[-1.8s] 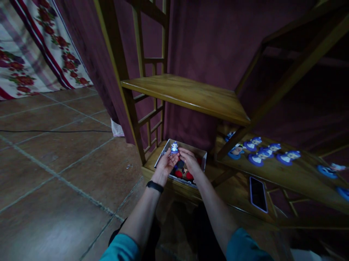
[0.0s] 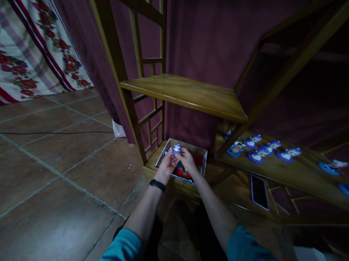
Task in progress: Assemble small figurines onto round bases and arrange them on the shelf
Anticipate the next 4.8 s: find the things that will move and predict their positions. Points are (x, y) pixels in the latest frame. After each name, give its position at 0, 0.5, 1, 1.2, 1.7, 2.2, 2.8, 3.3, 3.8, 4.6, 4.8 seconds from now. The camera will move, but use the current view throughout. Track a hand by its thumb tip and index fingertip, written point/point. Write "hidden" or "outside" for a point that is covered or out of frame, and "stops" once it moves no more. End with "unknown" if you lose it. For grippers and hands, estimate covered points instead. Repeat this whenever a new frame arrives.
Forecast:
small purple and white figurine with round base: (177, 149) (178, 146) (180, 145) (181, 146) (176, 145) (178, 149) (179, 159) (181, 161) (180, 165) (193, 180) (195, 181)
left hand: (172, 149)/(176, 150) (174, 150)/(175, 149) (178, 152)/(175, 145) (180, 153)/(176, 145) (173, 148)/(175, 148) (174, 152)/(179, 152) (175, 163)/(182, 164) (176, 163)/(183, 164) (174, 169)/(181, 170) (191, 187)/(191, 183) (192, 188)/(192, 181)
right hand: (176, 155)/(176, 149) (178, 152)/(178, 147) (181, 151)/(179, 148) (181, 152)/(180, 149) (180, 152)/(181, 148) (178, 156)/(179, 150) (184, 169)/(183, 162) (185, 169)/(185, 163) (185, 174)/(184, 167) (193, 189)/(193, 178) (194, 190)/(194, 178)

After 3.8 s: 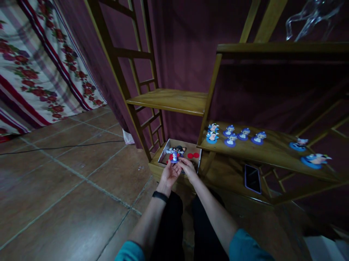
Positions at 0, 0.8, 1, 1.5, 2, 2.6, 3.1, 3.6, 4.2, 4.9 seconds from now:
small purple and white figurine with round base: (174, 157) (186, 167) (188, 168) (186, 169) (186, 169) (188, 168) (189, 169) (187, 169) (188, 169) (190, 169)
left hand: (171, 160)/(176, 160) (184, 173)/(184, 169) (185, 173)/(185, 168) (183, 173)/(184, 170) (183, 172)/(185, 169) (184, 173)/(184, 168) (185, 173)/(185, 168) (182, 170)/(188, 171) (184, 171)/(188, 169) (186, 173)/(186, 168)
right hand: (178, 162)/(178, 158) (186, 174)/(186, 167) (187, 174)/(188, 166) (187, 176)/(188, 169) (188, 176)/(188, 169) stops

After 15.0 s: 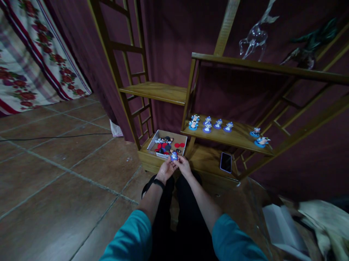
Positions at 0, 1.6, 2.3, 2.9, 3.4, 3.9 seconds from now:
small purple and white figurine with round base: (174, 156) (176, 156) (178, 157) (205, 153) (234, 131) (234, 134)
left hand: (172, 157)/(175, 157) (173, 159)/(175, 154) (175, 160)/(178, 155) (176, 160)/(179, 155) stops

